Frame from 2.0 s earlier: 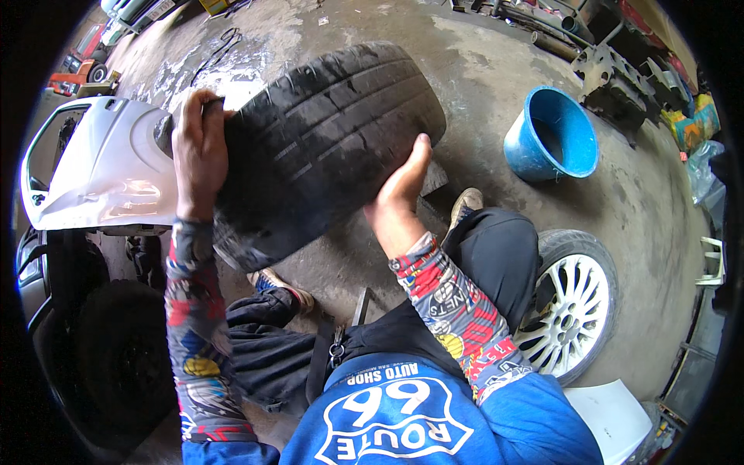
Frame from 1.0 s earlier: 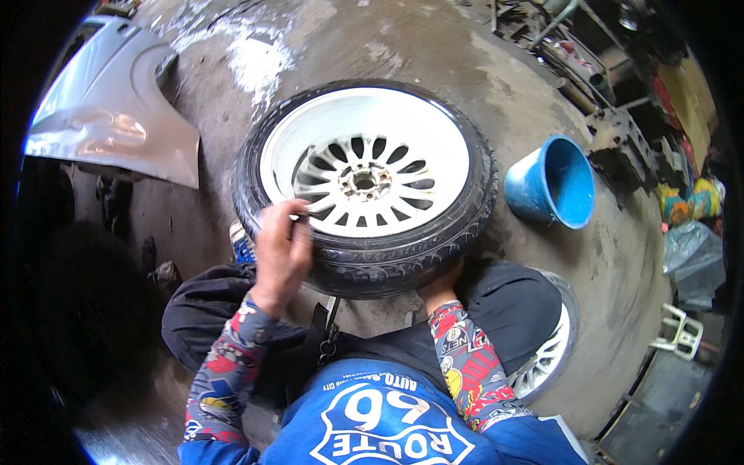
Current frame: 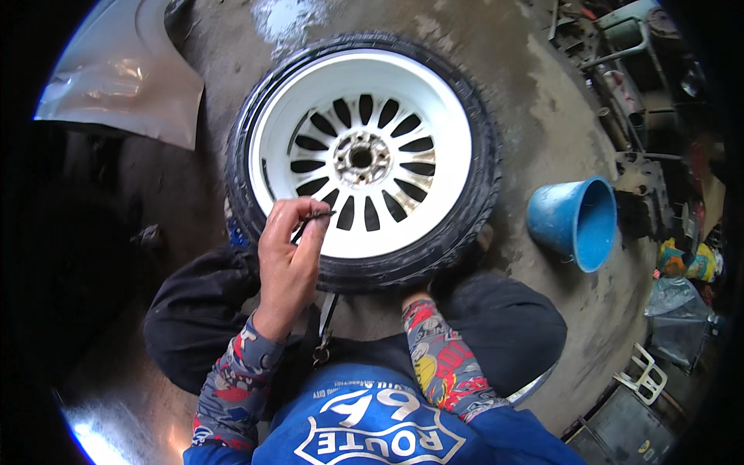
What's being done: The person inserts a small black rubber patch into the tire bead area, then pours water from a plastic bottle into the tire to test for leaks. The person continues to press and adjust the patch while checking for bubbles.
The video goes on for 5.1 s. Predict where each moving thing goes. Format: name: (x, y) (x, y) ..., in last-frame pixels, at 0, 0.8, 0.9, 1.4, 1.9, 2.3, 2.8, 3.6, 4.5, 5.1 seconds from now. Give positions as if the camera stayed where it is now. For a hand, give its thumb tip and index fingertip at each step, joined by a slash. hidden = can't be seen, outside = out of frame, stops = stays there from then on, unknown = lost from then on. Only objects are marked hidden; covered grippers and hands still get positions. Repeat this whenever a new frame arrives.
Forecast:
black tire on white alloy rim: (362, 160) (345, 210) (345, 210) (344, 166) (361, 158) (360, 163) (360, 163) (381, 172) (369, 163) (366, 156)
small black patch: (309, 221) (379, 258) (309, 170) (339, 189) (334, 204) (354, 194) (340, 211) (373, 268) (369, 199) (397, 190)
left hand: (321, 220)/(321, 211) (377, 242)/(386, 241) (323, 186)/(321, 183) (339, 193)/(333, 183) (332, 210)/(334, 199) (352, 206)/(350, 192) (336, 218)/(335, 207) (372, 270)/(369, 267) (367, 197)/(358, 200) (396, 195)/(390, 193)
right hand: (446, 256)/(427, 244) (448, 181)/(404, 161) (411, 170)/(380, 154) (451, 169)/(495, 150) (460, 166)/(500, 173) (463, 171)/(501, 172) (482, 185)/(495, 186) (484, 187)/(494, 192) (462, 154)/(493, 160) (463, 162)/(502, 166)

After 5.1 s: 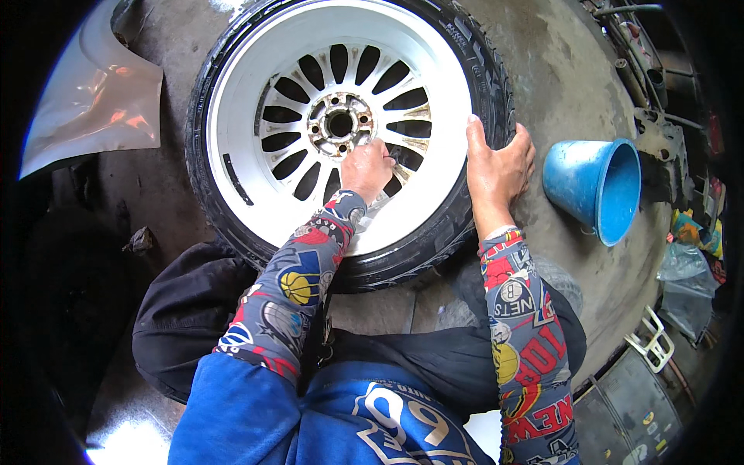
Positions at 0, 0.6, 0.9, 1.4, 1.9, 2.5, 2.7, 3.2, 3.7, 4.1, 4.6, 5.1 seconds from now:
small black patch: (392, 156) (390, 162) (383, 156) (383, 147) (375, 185) (361, 159) (363, 168) (388, 170) (375, 148) (390, 162) (403, 167) (411, 172)
left hand: (392, 162)/(384, 160) (392, 166)/(385, 164) (393, 165)/(380, 166) (390, 157)/(381, 157) (378, 184)/(371, 181) (365, 168)/(354, 168) (368, 177)/(359, 176) (385, 176)/(377, 175) (383, 153)/(370, 150) (384, 160)/(377, 158) (401, 169)/(398, 170) (407, 174)/(408, 168)

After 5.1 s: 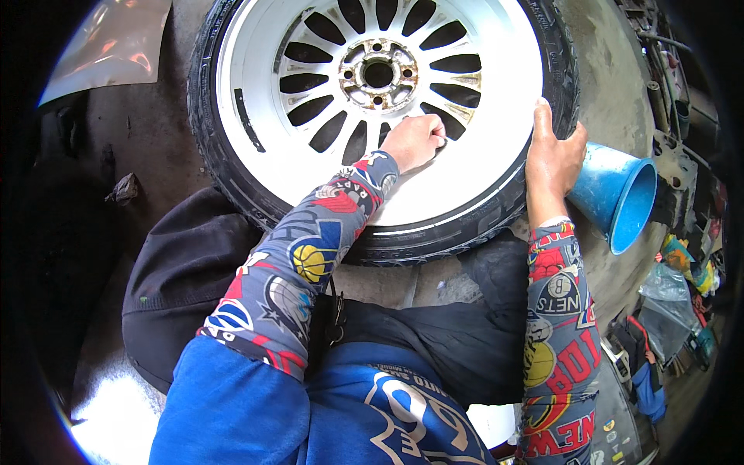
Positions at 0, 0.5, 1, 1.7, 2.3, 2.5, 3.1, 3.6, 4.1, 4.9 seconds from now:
small black patch: (442, 139) (455, 145) (466, 132) (444, 146) (452, 139) (462, 132) (442, 151) (450, 137) stops
left hand: (438, 141)/(439, 134) (440, 151)/(442, 144) (459, 139)/(460, 136) (441, 146)/(441, 142) (445, 145)/(445, 139) (452, 142)/(453, 135) (440, 148)/(445, 144) (442, 134)/(441, 126) stops

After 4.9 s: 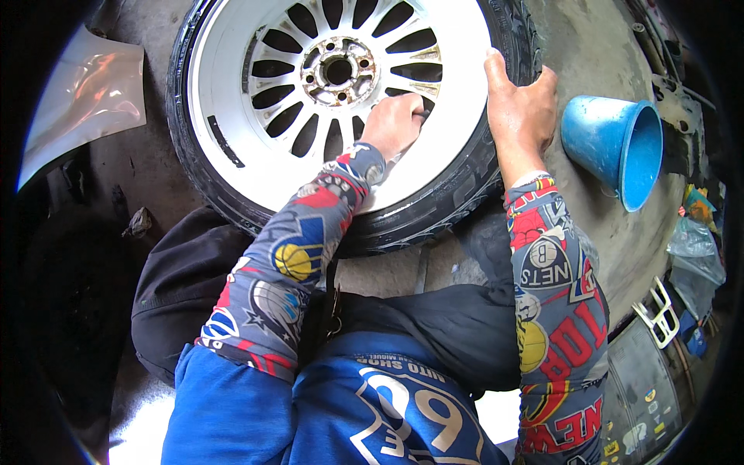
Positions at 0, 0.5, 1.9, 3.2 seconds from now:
small black patch: (422, 114) (398, 99) (422, 113) (414, 121)
left hand: (414, 112)/(411, 108) (401, 109)/(393, 102) (416, 118)/(411, 108) (405, 119)/(404, 114)

